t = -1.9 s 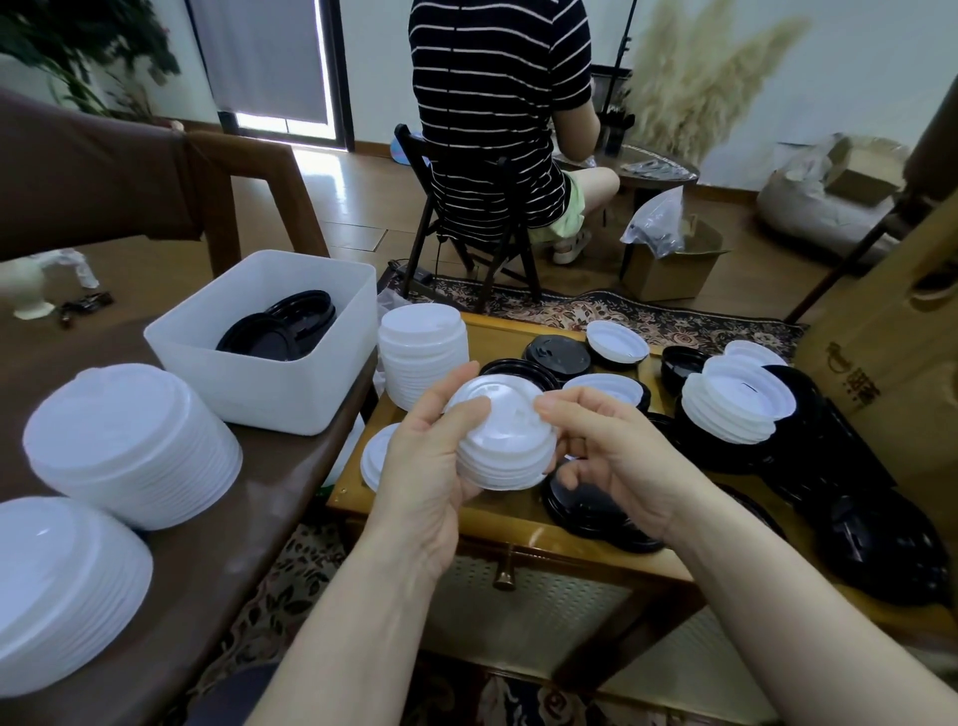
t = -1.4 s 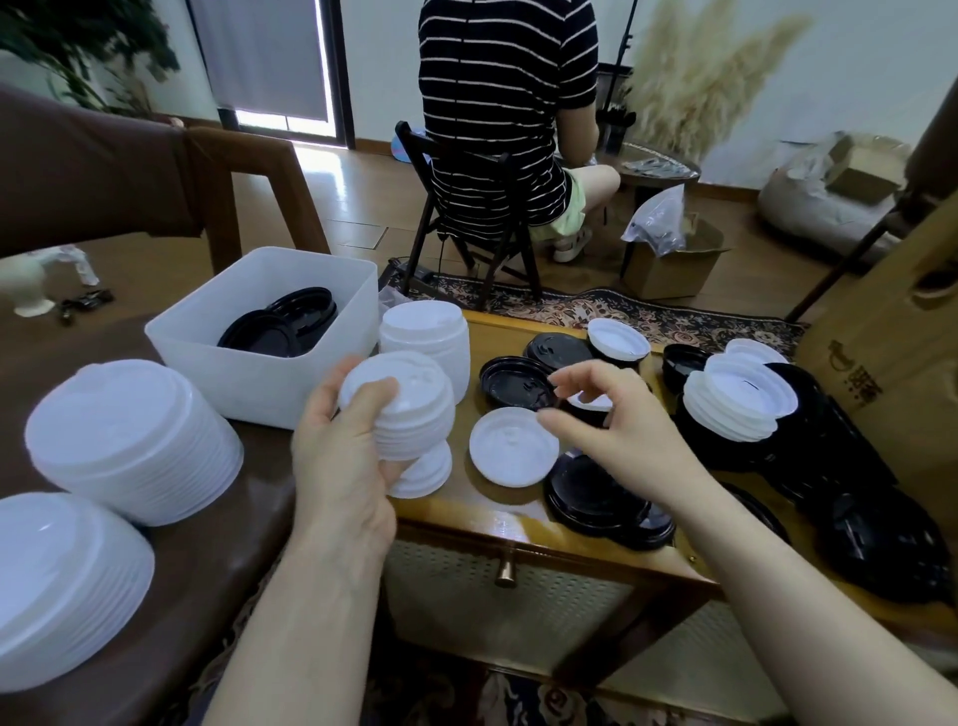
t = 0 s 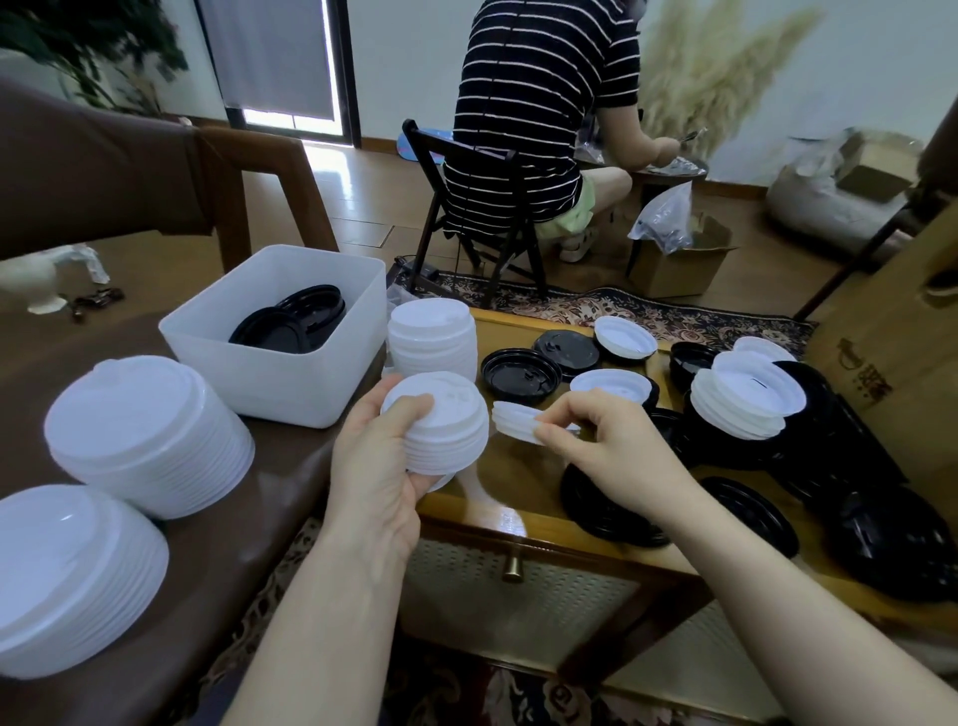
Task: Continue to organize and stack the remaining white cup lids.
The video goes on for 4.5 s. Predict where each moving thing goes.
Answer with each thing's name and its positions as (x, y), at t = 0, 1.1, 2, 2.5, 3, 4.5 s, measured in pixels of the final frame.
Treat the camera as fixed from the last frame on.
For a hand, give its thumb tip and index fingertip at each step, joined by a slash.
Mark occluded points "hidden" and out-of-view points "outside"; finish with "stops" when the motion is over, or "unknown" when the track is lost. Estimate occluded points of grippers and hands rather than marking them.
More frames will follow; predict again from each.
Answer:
stack of white cup lids: (439, 425) (490, 435) (519, 433) (518, 424) (427, 393) (517, 454)
small bunch of white lids: (527, 424) (545, 385) (525, 399) hidden hidden hidden
white cup lid: hidden (556, 457) (556, 457) (556, 457) (528, 441) (530, 423)
left hand: (434, 396)/(418, 369) (486, 397)/(460, 366) (493, 380)/(507, 369) (497, 389)/(494, 357) (419, 370)/(396, 330) (507, 392)/(516, 388)
right hand: (533, 425)/(537, 436) (588, 376)/(562, 378) (561, 385)/(550, 370) (549, 385)/(535, 382) (526, 494)/(526, 453) (513, 481)/(511, 371)

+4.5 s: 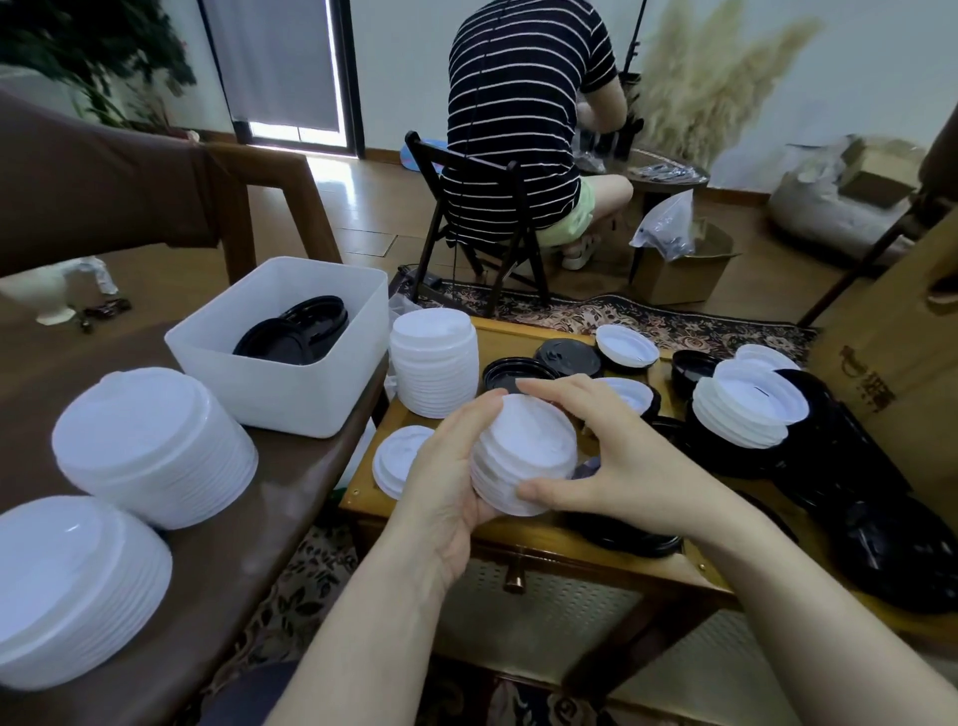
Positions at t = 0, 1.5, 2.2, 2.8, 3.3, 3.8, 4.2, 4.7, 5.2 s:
stack of white cup lids: (518, 464) (376, 459) (420, 459) (465, 463) (492, 473) (487, 456) (489, 451) (523, 438) (570, 415)
white cup lid: (404, 460) (404, 460) (474, 472) (504, 432) (475, 454) hidden hidden hidden hidden
left hand: (508, 402)/(517, 397) (367, 433)/(356, 403) (407, 434)/(391, 399) (445, 426)/(446, 400) (475, 416)/(486, 406) (483, 431)/(479, 396) (481, 426)/(479, 393) (519, 414)/(519, 385) (568, 393)/(559, 355)
right hand: (514, 491)/(512, 382) (455, 507)/(424, 453) (471, 486)/(479, 408) (517, 447)/(520, 365) (489, 475)/(490, 400) (507, 421)/(502, 386) (514, 423)/(500, 415) (546, 411)/(533, 402) (622, 375)/(613, 360)

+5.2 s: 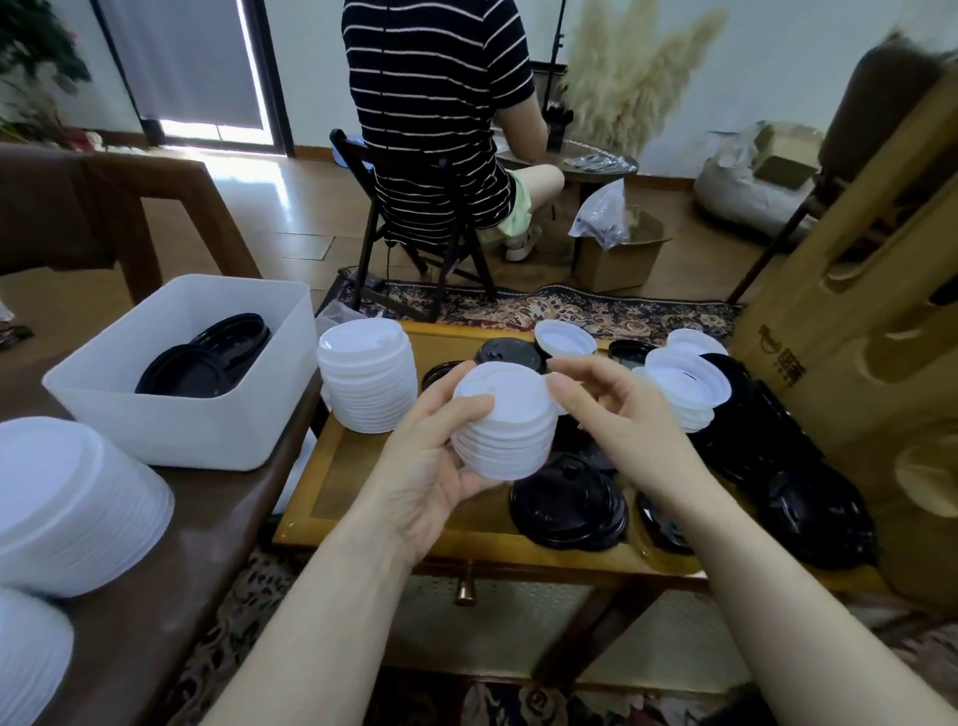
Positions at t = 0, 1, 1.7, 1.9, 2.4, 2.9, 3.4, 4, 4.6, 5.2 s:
stack of white cup lids: (504, 422) (534, 435) (527, 428) (520, 431) (547, 449) (532, 446) (535, 443) (531, 425) (530, 412) (525, 411)
small bunch of white lids: (689, 377) (667, 328) (579, 371) (567, 388) (558, 405) (558, 377) (550, 405) hidden hidden hidden
left hand: (498, 402)/(491, 360) (523, 413)/(517, 376) (498, 391)/(500, 368) (497, 386)/(499, 368) (530, 399)/(537, 391) (498, 382)/(531, 393) (515, 390)/(544, 406) (512, 387)/(528, 384) (525, 383)/(523, 373) (520, 389)/(509, 364)
right hand: (552, 377)/(544, 361) (706, 332)/(702, 333) (616, 363)/(600, 351) (599, 371)/(582, 360) (591, 350)/(567, 367) (545, 401)/(553, 341) (538, 453)/(526, 370) (557, 391)/(553, 332) (556, 386)/(540, 380) (627, 376)/(633, 362)

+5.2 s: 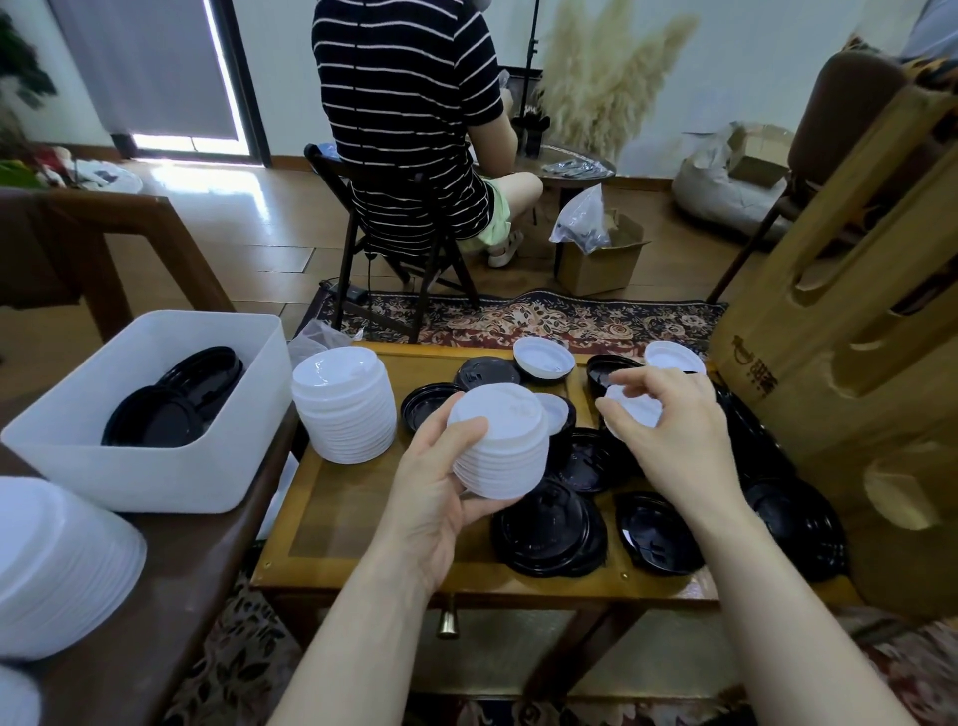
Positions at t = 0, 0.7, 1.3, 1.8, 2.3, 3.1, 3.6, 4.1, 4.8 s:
stack of white cup lids: (500, 442) (497, 442) (498, 447) (496, 448) (487, 442) (517, 465) (508, 446) (491, 445) (498, 447)
small bunch of white lids: (635, 407) (630, 402) (593, 369) (576, 371) (525, 390) (513, 436) hidden hidden hidden
left hand: (492, 423)/(485, 392) (488, 427)/(474, 390) (499, 430)/(478, 390) (498, 435)/(474, 393) (485, 421)/(462, 388) (514, 433)/(512, 408) (490, 420)/(496, 399) (485, 421)/(482, 397) (492, 426)/(479, 393)
right hand: (601, 400)/(607, 384) (642, 390)/(627, 360) (631, 362)/(632, 332) (620, 368)/(617, 334) (554, 416)/(556, 361) (522, 491)/(516, 373) (494, 472)/(507, 374) (482, 465)/(497, 406) (600, 440)/(606, 433)

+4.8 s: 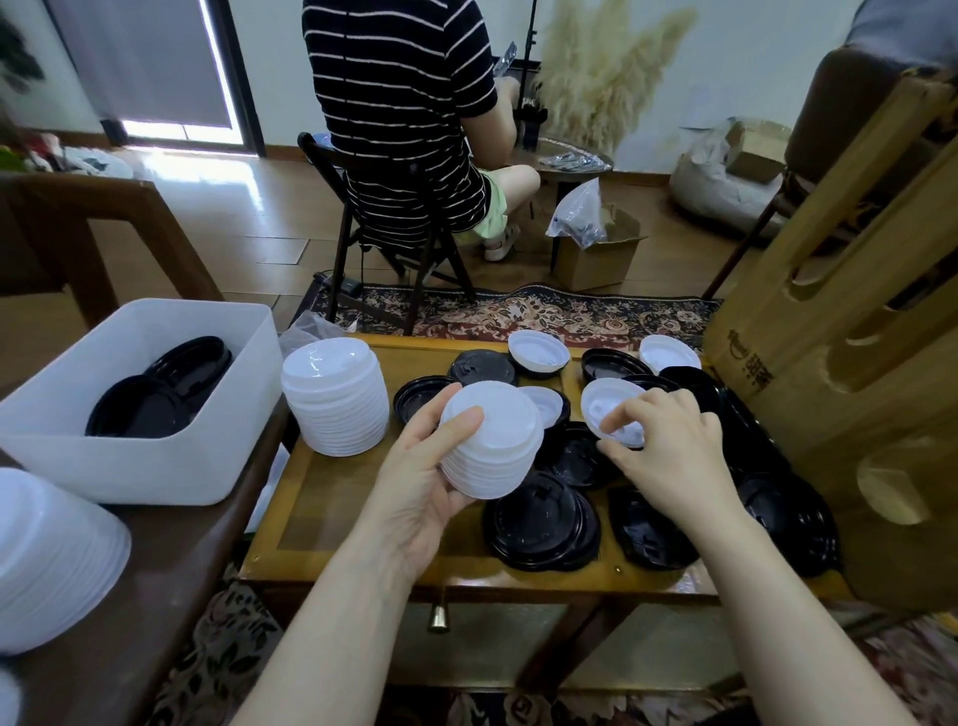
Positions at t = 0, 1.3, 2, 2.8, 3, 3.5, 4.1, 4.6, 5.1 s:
stack of white cup lids: (491, 440) (476, 443) (479, 431) (464, 426) (450, 436) (387, 475) (373, 493) (333, 485) (338, 479)
white cup lid: (615, 412) (469, 406) hidden hidden hidden hidden hidden hidden hidden
left hand: (485, 419)/(472, 386) (453, 389)/(472, 390) (457, 392)/(466, 387) (439, 391)/(457, 388) (442, 403)/(434, 379) (381, 437)/(391, 421) (382, 479)/(348, 441) (328, 495)/(292, 444) (347, 480)/(320, 418)
right hand: (595, 435)/(601, 428) (508, 358)/(494, 372) (437, 445)/(492, 353) (464, 434)/(474, 369) (450, 458)/(477, 390) (383, 505)/(404, 426) (383, 513)/(399, 461) (353, 497)/(358, 436) (390, 462)/(385, 399)

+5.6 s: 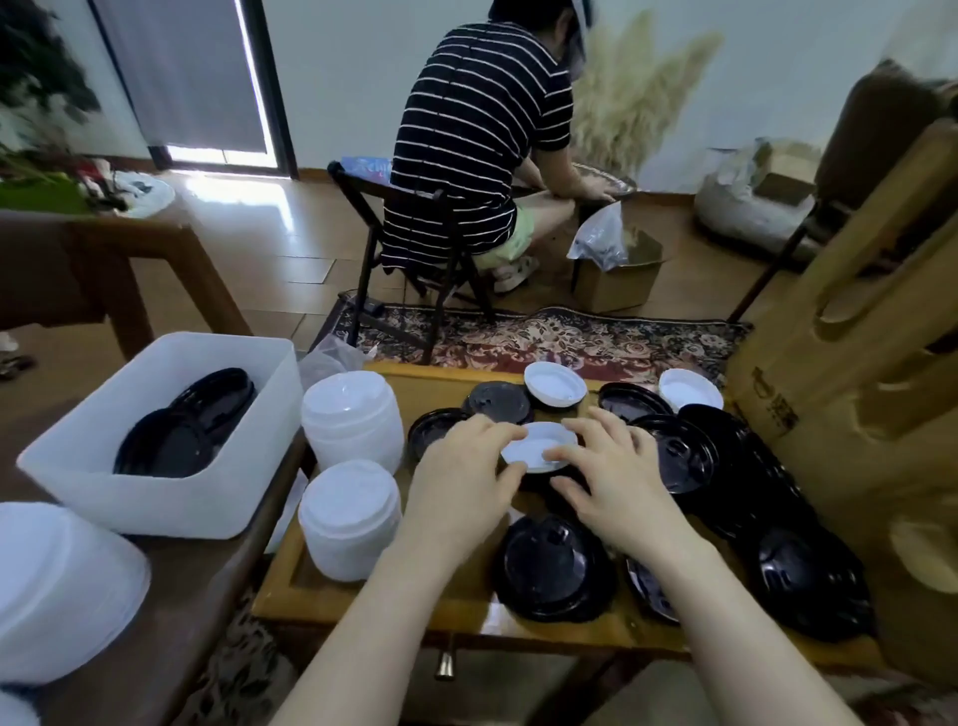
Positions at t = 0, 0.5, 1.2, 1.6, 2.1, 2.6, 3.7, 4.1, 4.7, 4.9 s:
white cup lid: (539, 446) (539, 446) (539, 459) (539, 469) (536, 465) (536, 450) (502, 435) (508, 446) (518, 448) (511, 456)
white cup lid: (555, 383) (555, 383) (555, 383) (555, 383) (555, 383) (555, 383) (565, 350) (560, 409) (554, 417) (542, 427)
left hand: (523, 453)/(526, 418) (520, 463)/(530, 461) (515, 468)/(525, 470) (509, 489)/(519, 491) (522, 488)/(533, 482) (539, 480)/(529, 466) (487, 424)/(493, 417) (484, 422)/(512, 419) (514, 417)/(527, 415) (515, 425)/(522, 418)
right hand: (548, 469)/(539, 446) (558, 476)/(553, 472) (579, 466)/(548, 456) (564, 467)/(557, 476) (564, 458)/(541, 446) (565, 455)/(553, 450) (575, 358)/(580, 364) (590, 399)/(573, 398) (577, 435)/(590, 395) (549, 467)/(566, 409)

